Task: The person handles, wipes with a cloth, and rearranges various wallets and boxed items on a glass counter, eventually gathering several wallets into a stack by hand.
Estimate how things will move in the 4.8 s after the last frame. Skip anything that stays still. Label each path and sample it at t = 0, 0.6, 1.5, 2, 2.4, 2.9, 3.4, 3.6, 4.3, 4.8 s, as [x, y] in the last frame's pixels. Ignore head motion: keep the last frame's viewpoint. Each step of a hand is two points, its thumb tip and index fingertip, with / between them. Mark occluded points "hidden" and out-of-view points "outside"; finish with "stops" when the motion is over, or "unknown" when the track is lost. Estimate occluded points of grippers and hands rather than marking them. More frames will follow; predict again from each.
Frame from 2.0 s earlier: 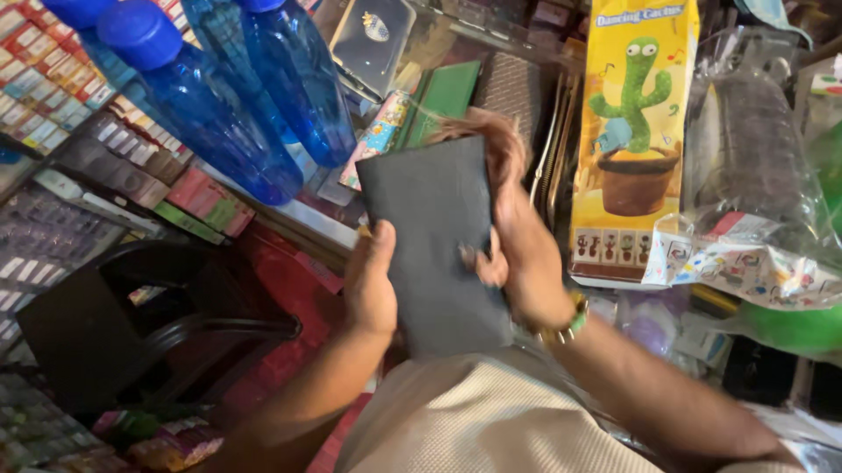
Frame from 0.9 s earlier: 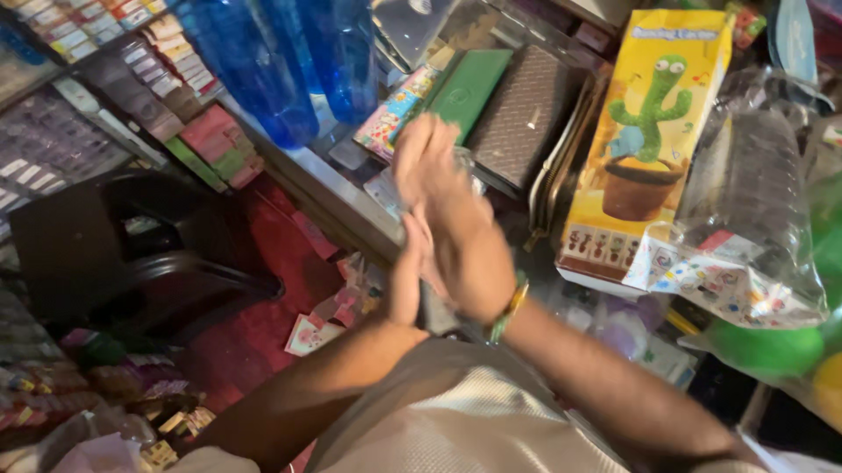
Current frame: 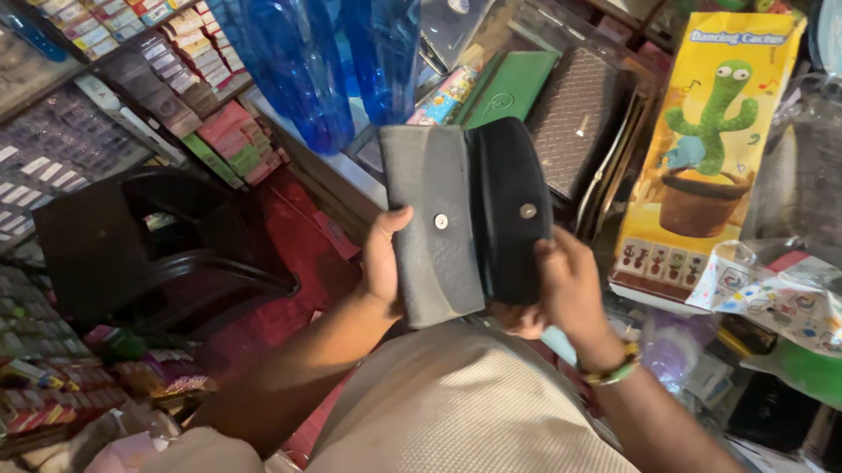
gray studded flap wallet: [450, 223] [423, 211] [474, 198] [443, 187] [457, 176] [433, 165] [435, 170] [457, 178] [471, 187] [510, 109]
pinkish-brown cloth: [520, 319] [477, 216] [443, 174] [468, 110] [510, 205] [469, 260] [479, 268] [478, 293] [485, 303] [498, 168]
left hand: [408, 209]/[450, 204] [406, 192]/[445, 192] [405, 161]/[456, 151] [422, 153]/[471, 147] [437, 153]/[467, 151] [393, 130]/[426, 130] [398, 139]/[462, 142] [440, 148]/[480, 167] [462, 164]/[490, 172] [472, 157]/[527, 145]
right hand: [533, 244]/[520, 244] [482, 205]/[483, 187] [430, 266]/[403, 223] [451, 151]/[462, 91] [536, 162]/[537, 133] [499, 333]/[480, 268] [449, 269]/[473, 191] [471, 246]/[485, 189] [485, 263]/[487, 194] [477, 254]/[487, 196]

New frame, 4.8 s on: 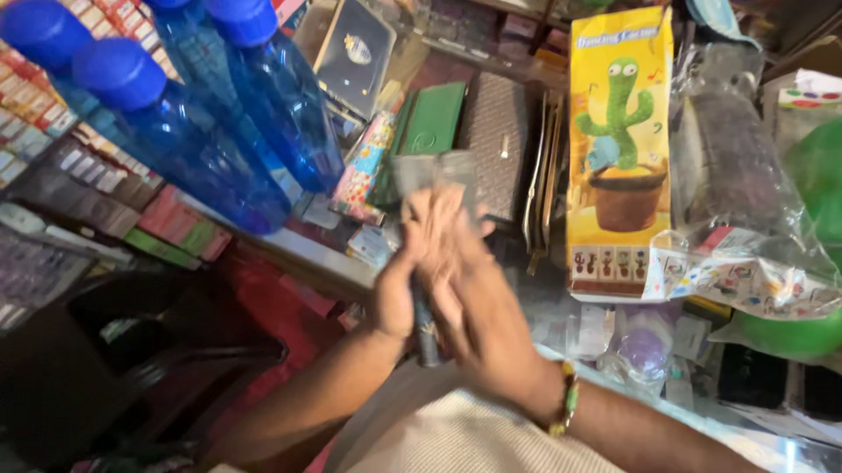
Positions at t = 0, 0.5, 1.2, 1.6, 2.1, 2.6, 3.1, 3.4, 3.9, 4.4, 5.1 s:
gray studded flap wallet: [432, 177] [425, 241] [497, 158] stops
navy wallet with strawberry emblem: [357, 53] [357, 53] [357, 53] [381, 37] [468, 14] [405, 259] [386, 229] [388, 239] [422, 278] [383, 242] [436, 289]
pinkish-brown cloth: [437, 230] [452, 201] [499, 352] [502, 357] [554, 328] [462, 289] [442, 261] [510, 234] [406, 210] [453, 370] [454, 194]
left hand: [409, 226]/[460, 195] [435, 218]/[465, 214] [452, 82]/[425, 55] [366, 52]/[333, 18] [450, 12]/outside [364, 295]/[426, 245] [388, 299]/[423, 239] [358, 281]/[408, 246] [378, 273]/[416, 240] [333, 257]/[417, 234] [398, 318]/[443, 291]
right hand: [440, 315]/[433, 261] [462, 285]/[440, 237] [544, 330]/[523, 326] [535, 343]/[512, 338] [612, 318]/[575, 300] [455, 302]/[445, 249] [440, 292]/[452, 229] [511, 263]/[508, 217] [403, 176]/[395, 119] [463, 338]/[424, 336] [470, 203]/[464, 164]

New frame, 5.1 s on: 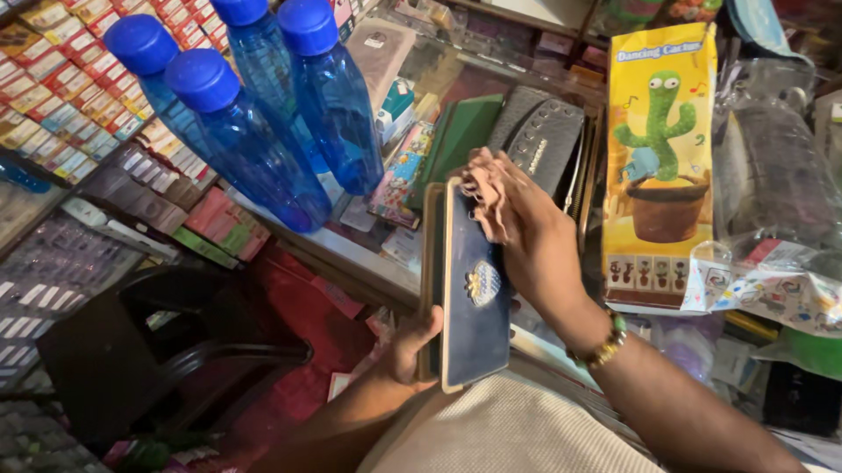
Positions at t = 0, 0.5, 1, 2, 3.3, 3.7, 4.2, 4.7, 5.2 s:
navy wallet with strawberry emblem: [471, 282] [434, 259] [404, 243] [449, 247] [429, 272] [428, 294] [416, 239] [418, 220] [416, 211]
pinkish-brown cloth: [487, 194] [530, 263] [466, 326] [497, 207] [417, 232] [408, 201] [387, 244] [412, 308] [490, 269]
left hand: [430, 313]/[474, 289] [367, 274]/[432, 260] [368, 241]/[388, 215] [404, 231]/[430, 214] [364, 243]/[427, 235] [383, 265]/[439, 277] [357, 233]/[389, 259] [362, 232]/[462, 244] [346, 214]/[451, 186]
right hand: [502, 202]/[496, 165] [553, 250]/[520, 242] [494, 349]/[465, 313] [530, 251]/[504, 213] [460, 255]/[447, 227] [423, 241]/[419, 215] [422, 290]/[417, 274] [431, 355]/[428, 347] [504, 286]/[503, 277]

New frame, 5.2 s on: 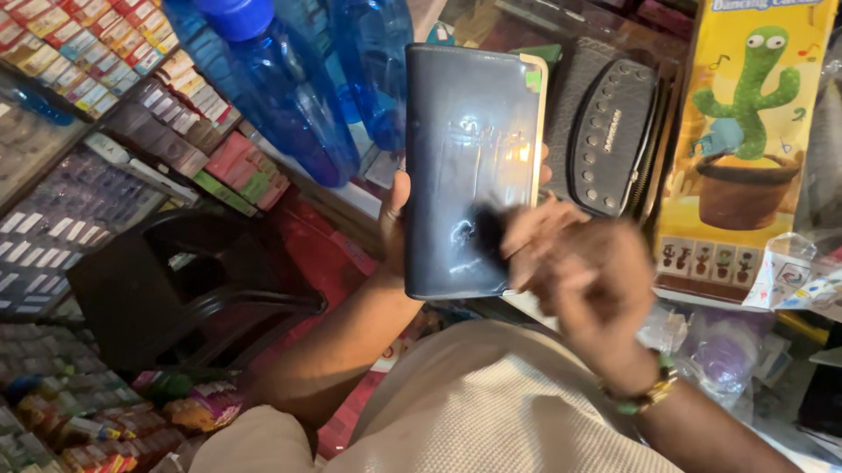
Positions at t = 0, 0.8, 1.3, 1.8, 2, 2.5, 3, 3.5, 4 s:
navy wallet with strawberry emblem: [471, 171] [491, 195] [443, 187] [455, 206] [448, 211] [454, 194] [470, 208] [497, 234] [519, 227]
pinkish-brown cloth: [542, 243] [511, 242] [508, 265] [507, 185] [526, 286] [520, 206] [693, 218] [568, 214] [609, 185]
left hand: [391, 167]/[508, 146] [438, 235]/[484, 237] [421, 198]/[436, 158] [449, 203]/[449, 173] [424, 205]/[431, 165] [416, 172]/[435, 141] [460, 227]/[445, 143] [507, 234]/[506, 196] [513, 251]/[493, 201]
right hand: [557, 264]/[555, 253] [498, 272]/[497, 254] [531, 275]/[517, 239] [539, 213]/[522, 203] [544, 303]/[532, 287] [533, 225]/[536, 209] [724, 223]/[704, 202] [557, 243]/[570, 214] [608, 225]/[610, 197]

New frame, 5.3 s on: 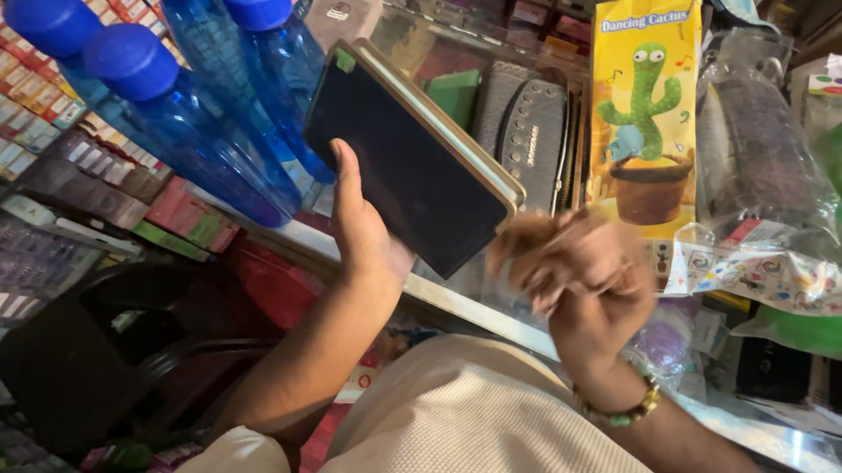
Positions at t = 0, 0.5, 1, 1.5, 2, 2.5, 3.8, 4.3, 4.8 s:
navy wallet with strawberry emblem: [413, 158] [423, 168] [423, 216] [355, 255] [415, 259] [381, 236] [440, 282] [485, 235] [449, 168]
pinkish-brown cloth: [553, 256] [514, 293] [447, 309] [412, 292] [418, 224] [435, 273] [423, 162] [531, 131] [519, 351]
left hand: [334, 144]/[378, 118] [343, 158]/[390, 139] [405, 240]/[452, 229] [357, 276]/[444, 219] [397, 254]/[452, 222] [365, 231]/[431, 197] [405, 239]/[459, 220] [418, 222]/[459, 215] [372, 170]/[405, 157]
right hand: [570, 276]/[564, 237] [513, 281]/[511, 254] [454, 360]/[447, 274] [434, 325]/[409, 281] [427, 309]/[419, 235] [463, 312]/[445, 281] [446, 215]/[452, 146] [555, 191]/[542, 138] [534, 325]/[508, 327]

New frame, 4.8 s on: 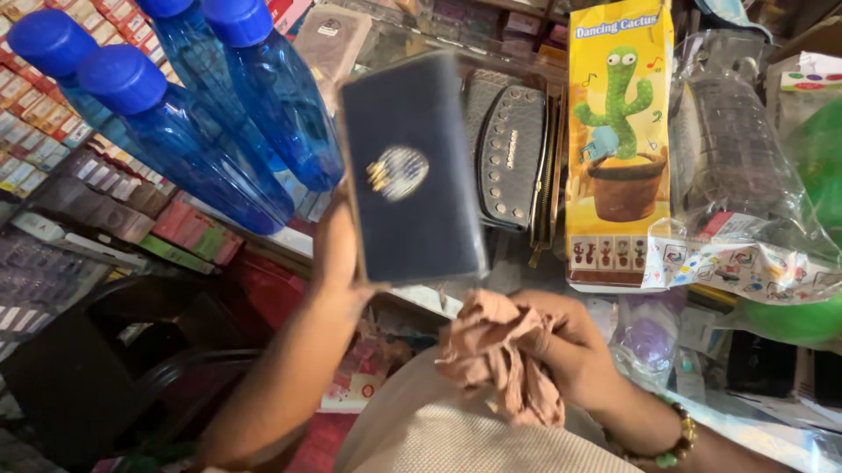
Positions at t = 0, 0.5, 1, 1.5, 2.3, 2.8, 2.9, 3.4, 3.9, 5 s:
navy wallet with strawberry emblem: [410, 171] [510, 146] stops
pink wallet in plastic wrap: [331, 42] [331, 42] [326, 45] [354, 46] [483, 132] [413, 174] [413, 185] [411, 172] [448, 218] [388, 168]
pinkish-brown cloth: [500, 352] [519, 303] [530, 343] [530, 332] [462, 226] [382, 224] [390, 292] [420, 264] [456, 127] [440, 342]
left hand: [357, 176]/[389, 164] [447, 75]/[439, 68] [366, 79]/[323, 61] [382, 87]/[322, 58] [469, 206]/[467, 182] [380, 226]/[388, 196] [379, 210]/[392, 196] [391, 205]/[372, 159] [437, 241]/[414, 175] [371, 200]/[380, 159]
right hand: [514, 326]/[490, 328] [543, 283]/[522, 278] [547, 324]/[531, 316] [548, 309]/[529, 308] [493, 234]/[491, 182] [413, 306]/[390, 247] [429, 343]/[400, 310] [445, 296]/[440, 265] [470, 216]/[466, 148] [480, 338]/[455, 289]

